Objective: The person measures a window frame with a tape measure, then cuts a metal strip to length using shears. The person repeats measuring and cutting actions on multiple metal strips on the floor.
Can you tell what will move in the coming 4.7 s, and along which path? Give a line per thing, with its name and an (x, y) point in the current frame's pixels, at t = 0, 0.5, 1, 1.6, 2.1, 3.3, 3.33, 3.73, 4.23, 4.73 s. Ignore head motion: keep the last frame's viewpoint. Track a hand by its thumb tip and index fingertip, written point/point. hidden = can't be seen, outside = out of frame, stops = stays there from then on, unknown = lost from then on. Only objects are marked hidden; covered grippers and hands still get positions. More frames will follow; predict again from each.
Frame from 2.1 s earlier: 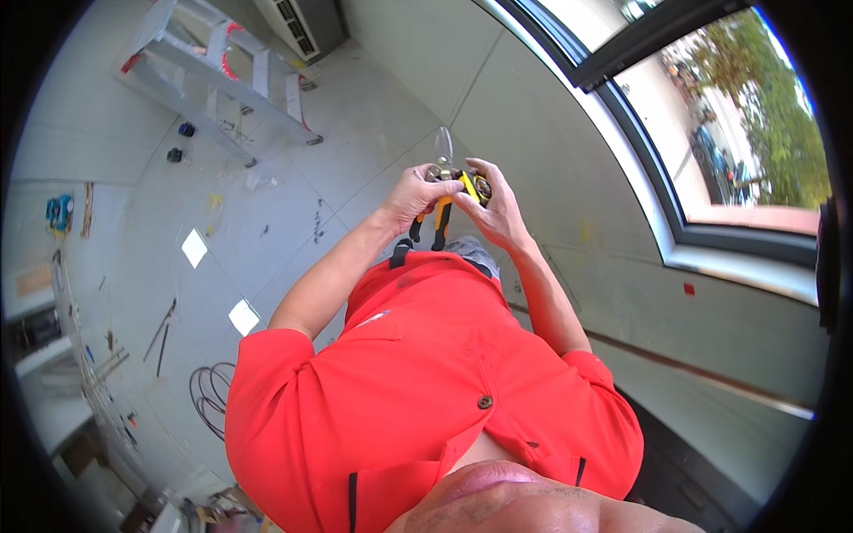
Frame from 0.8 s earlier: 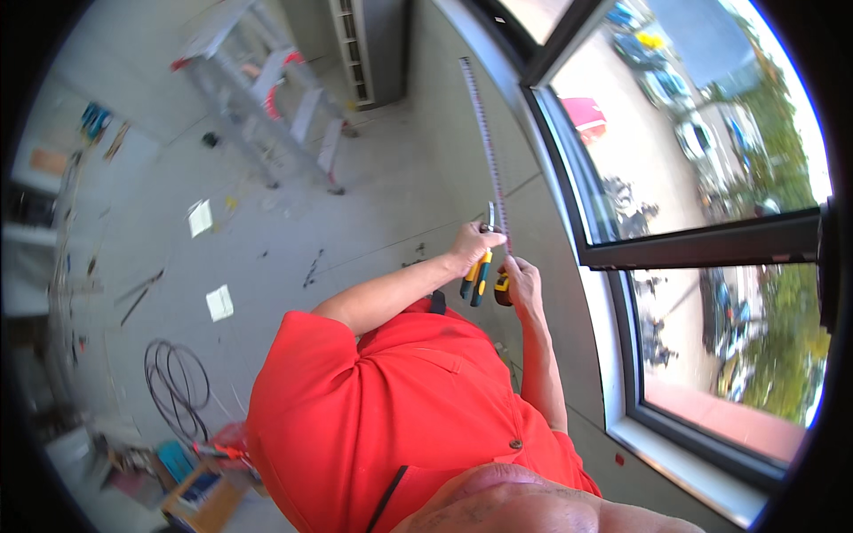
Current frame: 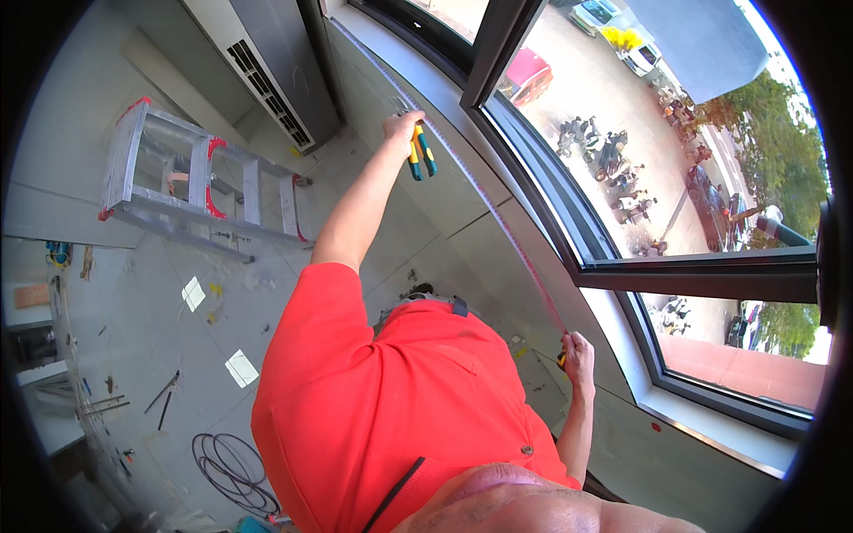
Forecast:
yellow and black tape measure: (562, 360) (559, 317) (553, 308) (552, 301) (558, 312) (620, 418) (620, 412) (612, 423) (509, 367) (413, 323)
shears with green and yellow handles: (416, 141) (425, 141) (442, 166) (455, 180) (453, 178) (418, 137) (411, 139) (442, 178) (413, 359) (317, 463)
left hand: (423, 112)/(417, 116) (431, 113)/(425, 119) (452, 135)/(449, 139) (469, 150)/(465, 150) (467, 149)/(466, 150) (444, 116)/(438, 118) (439, 119)/(436, 122) (445, 150)/(443, 153) (428, 340)/(418, 343) (305, 452)/(307, 455)
right hand: (569, 337)/(567, 344) (562, 292)/(561, 298) (557, 284)/(557, 288) (556, 279)/(557, 279) (564, 292)/(565, 296) (630, 407)/(628, 406) (630, 404)/(627, 404) (608, 398)/(603, 400) (502, 352)/(501, 356) (409, 342)/(411, 337)

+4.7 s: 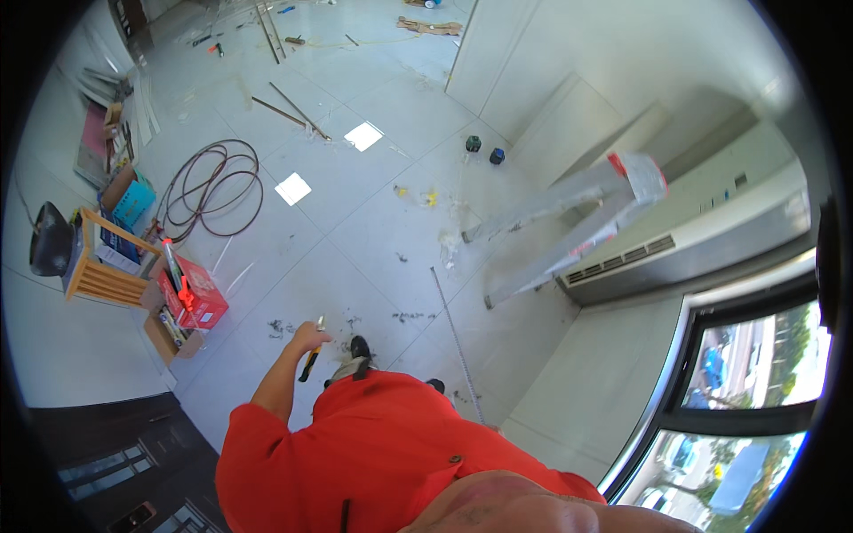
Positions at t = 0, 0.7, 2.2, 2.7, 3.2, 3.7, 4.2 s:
yellow and black tape measure: (496, 430) (437, 166) (406, 17) (408, 21) (439, 6) outside outside
shears with green and yellow handles: (313, 354) (272, 273) hidden outside outside outside (447, 2)
left hand: (330, 342)/(319, 340) (280, 258)/(281, 261) (331, 25)/(328, 27) outside outside/(391, 1) outside (446, 1)/(444, 3)
right hand: (477, 432)/(478, 430) (427, 157)/(430, 166) (410, 15)/(407, 18) (416, 20)/(411, 22) (446, 6)/(442, 8) outside outside

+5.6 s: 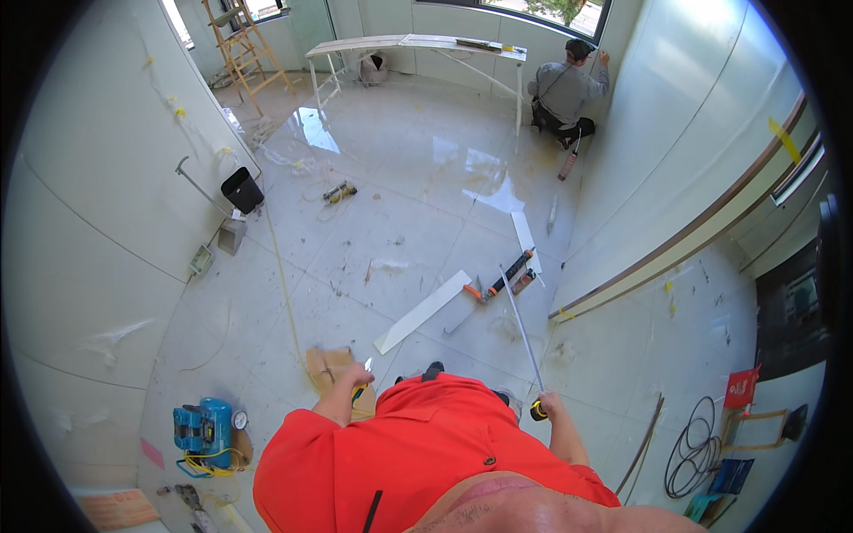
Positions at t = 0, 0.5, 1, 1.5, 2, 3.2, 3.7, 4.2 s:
yellow and black tape measure: (538, 410) (548, 441) (550, 426) (545, 426) (544, 411) (537, 423) (541, 415) (555, 412)
shears with green and yellow handles: (361, 385) (405, 386) (406, 376) (410, 370) (387, 384) (397, 375) (384, 378) (400, 404)
left hand: (377, 379)/(370, 377) (420, 386)/(413, 383) (423, 374)/(415, 371) (424, 369)/(417, 368) (402, 380)/(393, 379) (410, 377)/(404, 372) (404, 371)/(397, 369) (415, 398)/(403, 392)
right hand: (541, 396)/(541, 402) (548, 433)/(549, 433) (553, 416)/(553, 420) (546, 413)/(546, 417) (545, 394)/(545, 401) (536, 408)/(538, 414) (544, 409)/(546, 409) (555, 397)/(555, 403)

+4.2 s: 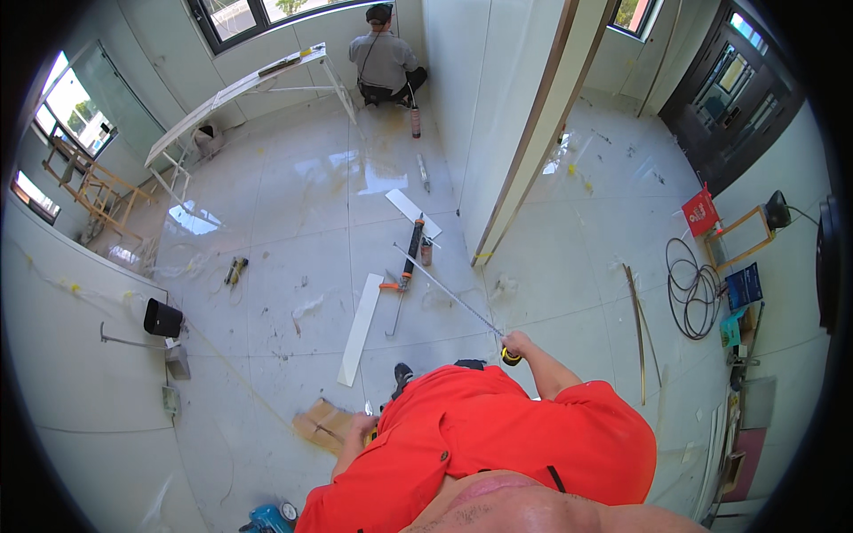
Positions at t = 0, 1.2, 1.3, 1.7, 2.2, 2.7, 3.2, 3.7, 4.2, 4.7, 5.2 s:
yellow and black tape measure: (510, 354) (575, 371) (570, 363) (576, 349) (582, 332) (588, 315) (602, 312) (623, 353) (645, 332) (693, 236) (699, 164)
shears with green and yellow handles: (372, 429) (413, 368) (405, 365) (408, 317) (420, 321) (448, 327) (435, 363) (485, 293) (539, 258) (617, 187) (680, 139)
left hand: (379, 417)/(369, 417) (424, 360)/(418, 362) (415, 362)/(408, 363) (419, 313)/(412, 314) (429, 323)/(423, 322) (459, 319)/(452, 322) (443, 354)/(435, 359) (497, 287)/(489, 288) (551, 260)/(542, 260) (627, 188)/(620, 189) (688, 138)/(685, 142)
right hand: (501, 342)/(506, 346) (571, 360)/(572, 364) (569, 357)/(570, 361) (573, 367)/(574, 371) (573, 335)/(574, 341) (587, 316)/(589, 321) (591, 303)/(594, 310) (621, 338)/(620, 346) (647, 321)/(642, 325) (693, 228)/(689, 231) (697, 156)/(695, 160)

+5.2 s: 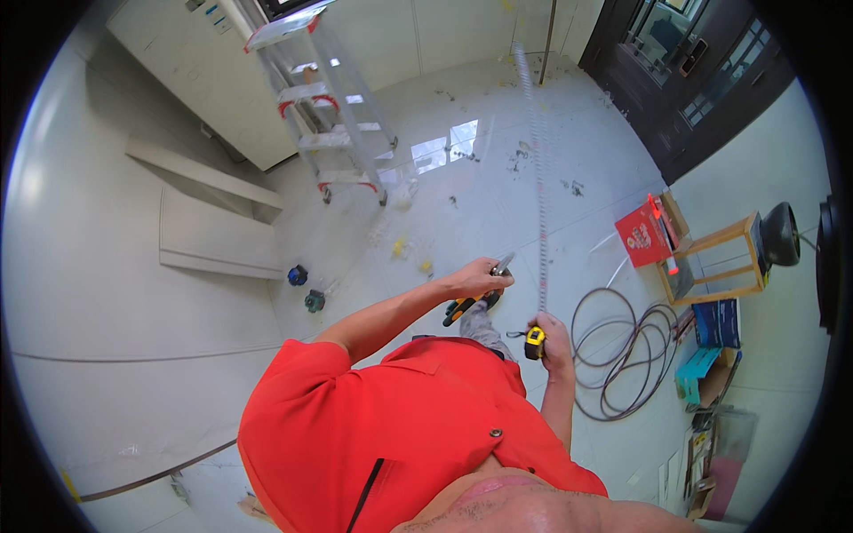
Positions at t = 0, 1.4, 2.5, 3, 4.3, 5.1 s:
yellow and black tape measure: (534, 342) (550, 14) outside outside outside outside
shears with green and yellow handles: (477, 293) (427, 16) outside outside outside (389, 4)
left hand: (510, 280)/(503, 285) (420, 3)/(419, 7) outside outside outside outside
right hand: (540, 313)/(531, 324) (545, 23)/(548, 28) outside outside outside outside

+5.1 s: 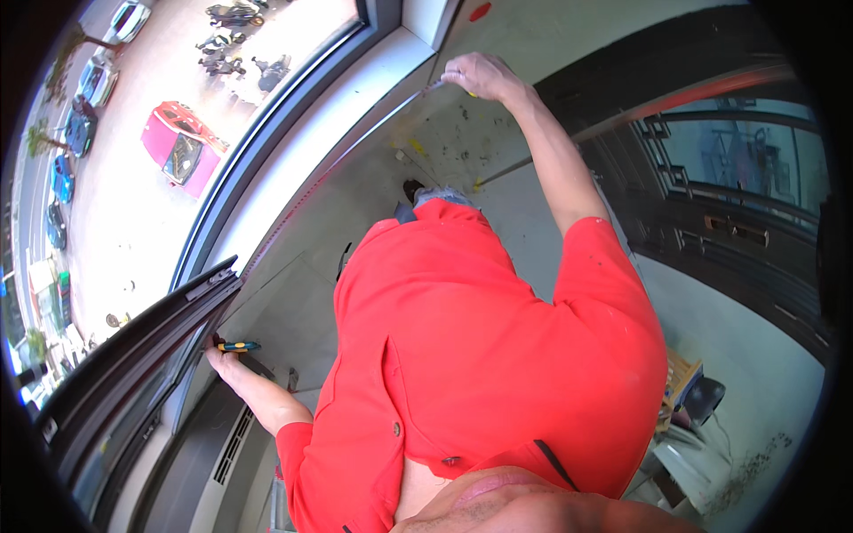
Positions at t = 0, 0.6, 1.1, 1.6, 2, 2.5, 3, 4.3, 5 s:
yellow and black tape measure: (473, 91) (464, 72) (457, 74) (456, 76) (454, 77) (452, 75) (451, 76) (457, 85) (464, 198)
shears with green and yellow handles: (232, 346) (227, 354) (225, 353) (226, 354) (229, 356) (225, 354) (225, 354) (227, 350) (325, 327)
left hand: (203, 329)/(207, 326) (204, 337)/(209, 336) (204, 335)/(208, 334) (204, 338)/(209, 337) (205, 340)/(210, 339) (204, 339)/(209, 338) (202, 335)/(207, 334) (203, 336)/(208, 335) (297, 321)/(296, 318)
right hand: (444, 78)/(454, 80) (448, 53)/(451, 56) (436, 57)/(446, 60) (434, 58)/(446, 63) (437, 56)/(449, 62) (436, 56)/(447, 62) (437, 55)/(448, 61) (441, 66)/(452, 72) (438, 203)/(445, 201)

